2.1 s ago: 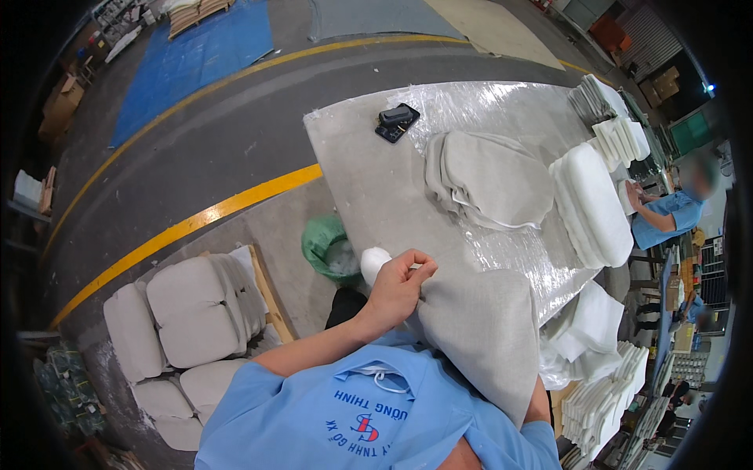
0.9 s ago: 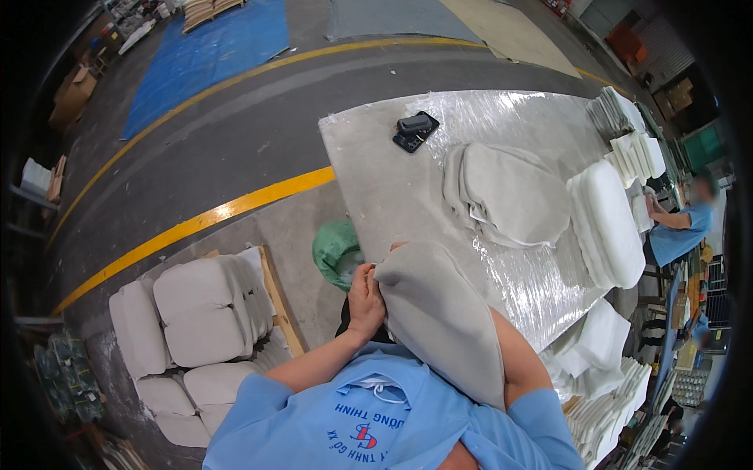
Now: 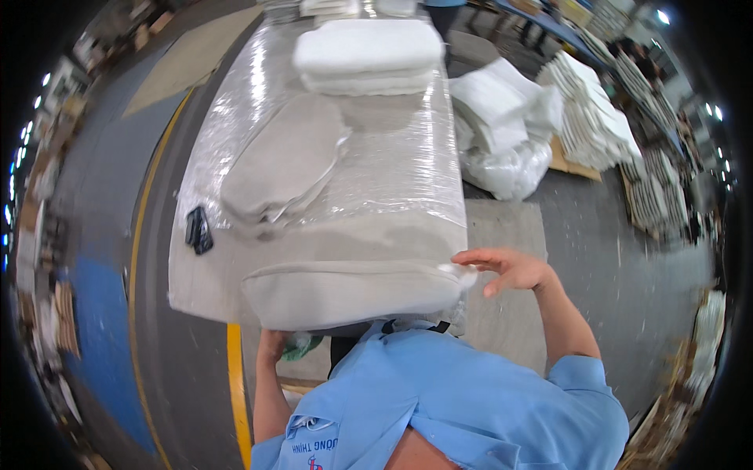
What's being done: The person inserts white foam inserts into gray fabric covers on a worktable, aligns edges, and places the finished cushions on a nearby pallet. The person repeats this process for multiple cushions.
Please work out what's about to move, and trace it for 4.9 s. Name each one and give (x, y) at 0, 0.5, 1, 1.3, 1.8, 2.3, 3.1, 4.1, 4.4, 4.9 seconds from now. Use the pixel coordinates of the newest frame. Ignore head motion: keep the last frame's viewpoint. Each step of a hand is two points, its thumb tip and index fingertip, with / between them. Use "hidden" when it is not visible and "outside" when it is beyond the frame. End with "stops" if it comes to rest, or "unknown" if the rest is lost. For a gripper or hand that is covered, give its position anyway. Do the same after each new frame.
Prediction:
gray fabric cushion cover: (353, 291) (348, 275) (363, 284) (364, 298) (388, 310) (417, 331) (406, 325) (397, 316) (396, 316) (389, 312)
white foam insert: (461, 277) (442, 268) (452, 278) (450, 291) (465, 303) (471, 312) (476, 314) (484, 309) stops
left hand: (293, 321)/(288, 306) (303, 315)/(298, 294) (296, 308)/(296, 291) (287, 301)/(289, 288) (395, 273)/(410, 270) (411, 355)/(437, 363) (446, 314)/(441, 299) (462, 335)/(455, 323) (457, 338)/(453, 328) (448, 331)/(443, 318)
right hand: (473, 291)/(451, 256) (452, 287)/(448, 261) (469, 297)/(478, 276) (465, 319)/(451, 311) (466, 327)/(453, 318) (449, 333)/(441, 324) (443, 343)/(442, 341) (458, 331)/(458, 331) (446, 344)/(444, 332) (447, 332)/(449, 329)

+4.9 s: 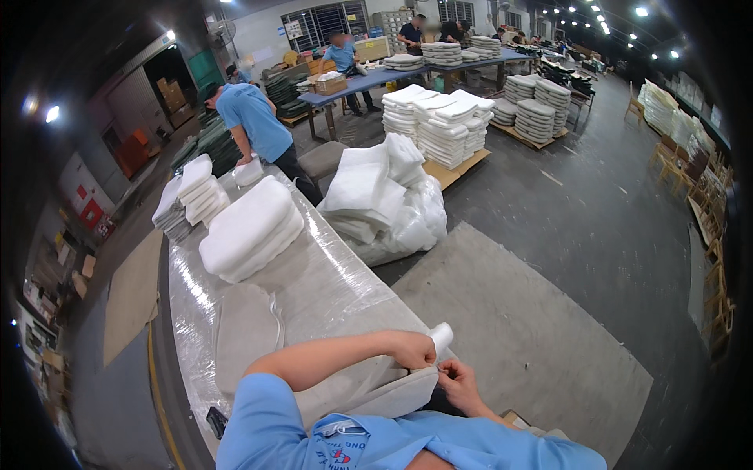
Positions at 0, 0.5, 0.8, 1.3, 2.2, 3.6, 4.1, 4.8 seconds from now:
gray fabric cushion cover: (376, 395) (371, 389) (367, 389) (372, 392) (382, 372) (422, 362) (435, 364) (432, 359)
left hand: (428, 374)/(419, 369) (429, 366)/(428, 360) (424, 368)/(419, 362) (430, 370)/(417, 364) (432, 350)/(434, 343) (455, 322)/(451, 330) (458, 320)/(455, 324) (443, 313)/(439, 320)
right hand: (432, 375)/(434, 371) (427, 384)/(430, 382) (427, 380)/(442, 386) (427, 374)/(423, 387) (432, 354)/(430, 356) (458, 322)/(456, 332) (460, 317)/(447, 326) (444, 323)/(434, 336)

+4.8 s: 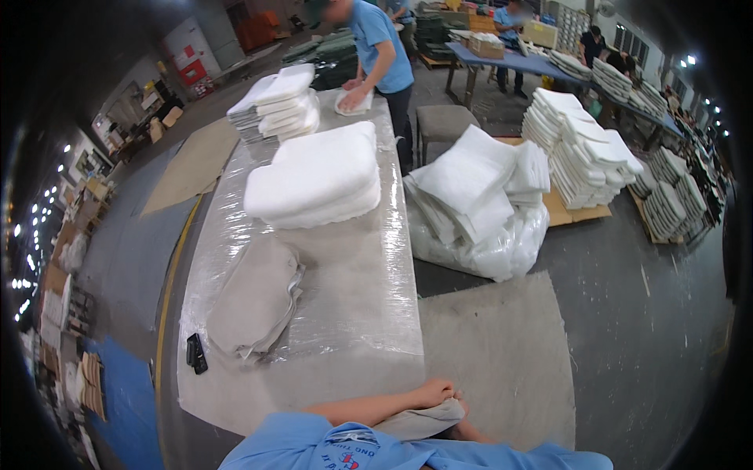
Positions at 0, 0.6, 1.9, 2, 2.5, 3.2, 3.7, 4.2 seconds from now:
gray fabric cushion cover: (418, 421) (402, 415) (367, 431) (370, 421) (366, 391) (359, 410) (398, 415) (407, 420)
left hand: (459, 395)/(451, 395) (373, 401)/(372, 399) (347, 447)/(354, 434) (355, 442)/(361, 429) (349, 412)/(370, 416) (359, 375)/(355, 372) (408, 398)/(405, 401) (418, 378)/(412, 382)
right hand: (457, 390)/(440, 395) (446, 379)/(426, 388) (380, 386)/(375, 377) (360, 402)/(354, 393) (355, 378)/(350, 374) (348, 402)/(339, 394) (427, 409)/(418, 398) (453, 391)/(442, 384)

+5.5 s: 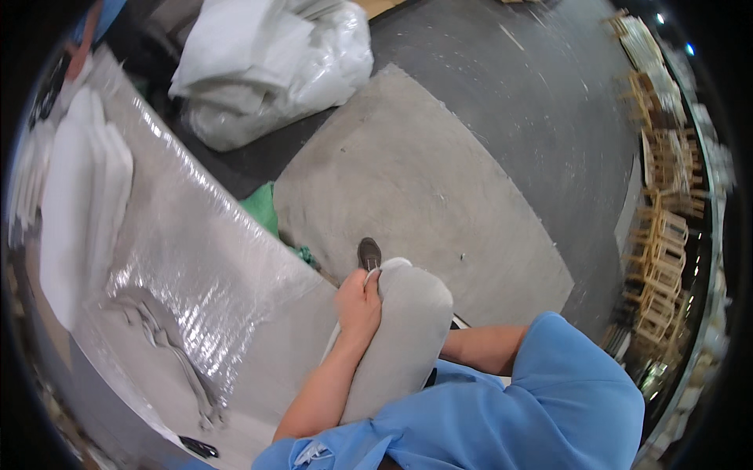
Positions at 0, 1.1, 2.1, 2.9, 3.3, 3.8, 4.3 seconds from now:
gray fabric cushion cover: (400, 338) (421, 350) (430, 368) (429, 366) (419, 362) (411, 360) (408, 353)
left hand: (376, 277)/(368, 288) (396, 310)/(398, 301) (419, 318)/(421, 316) (414, 313)/(415, 309) (414, 305)/(406, 303) (420, 290)/(405, 296) (404, 279)/(394, 290)
right hand: (404, 299)/(392, 299) (413, 271)/(414, 281) (424, 292)/(420, 291) (434, 293)/(432, 291) (423, 293)/(425, 288) (421, 285)/(422, 283) (404, 278)/(407, 283)

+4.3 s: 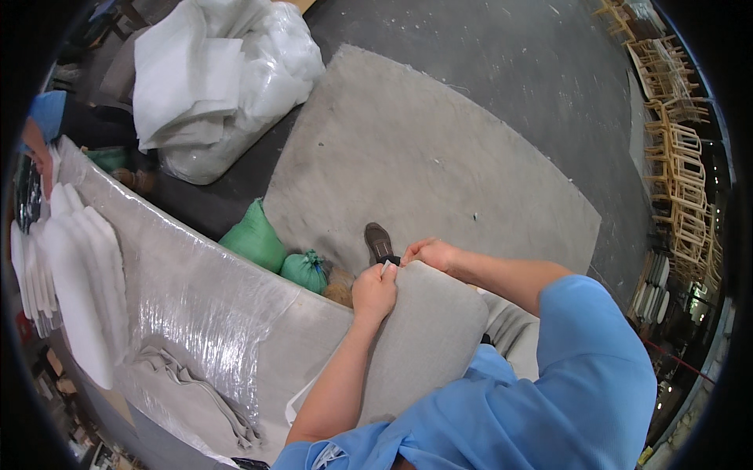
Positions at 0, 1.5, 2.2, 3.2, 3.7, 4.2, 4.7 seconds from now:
gray fabric cushion cover: (418, 341) (362, 380) (274, 368) (315, 365) (331, 373) (339, 373) (352, 364)
left hand: (394, 265)/(389, 277) (300, 407)/(298, 391) (294, 391)/(285, 355) (325, 370)/(320, 361) (371, 260)/(363, 276) (381, 283)/(363, 283) (392, 287)/(384, 289)
right hand: (398, 262)/(402, 266) (464, 355)/(415, 343) (333, 412)/(293, 373) (365, 344)/(358, 316) (368, 311)/(361, 319) (367, 295)/(357, 306) (394, 290)/(384, 303)

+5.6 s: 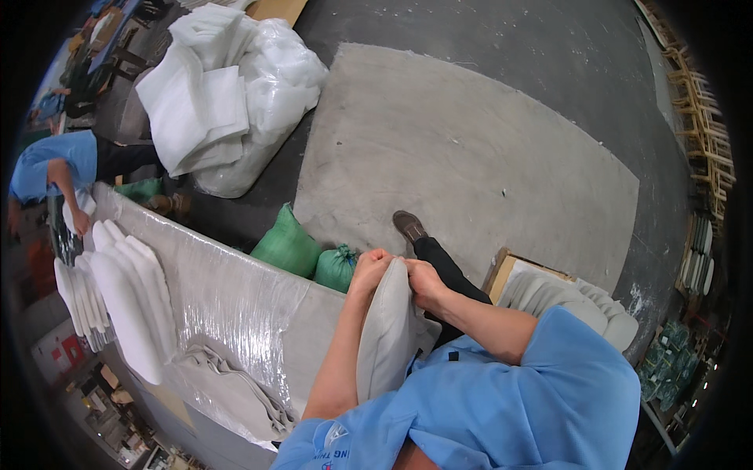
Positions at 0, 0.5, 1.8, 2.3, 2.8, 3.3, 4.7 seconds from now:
gray fabric cushion cover: (386, 331) (405, 323) (393, 354) (381, 342) (394, 340) (387, 346) (343, 410)
left hand: (396, 255)/(394, 262) (412, 248)/(410, 257) (369, 335)/(372, 332) (336, 349)/(340, 346) (346, 342)/(353, 349) (342, 365)/(348, 370) (302, 417)/(315, 393)
right hand: (397, 257)/(389, 267) (408, 252)/(401, 258) (391, 226)/(396, 265) (351, 305)/(356, 278) (344, 304)/(360, 285) (337, 304)/(354, 287) (385, 415)/(339, 431)

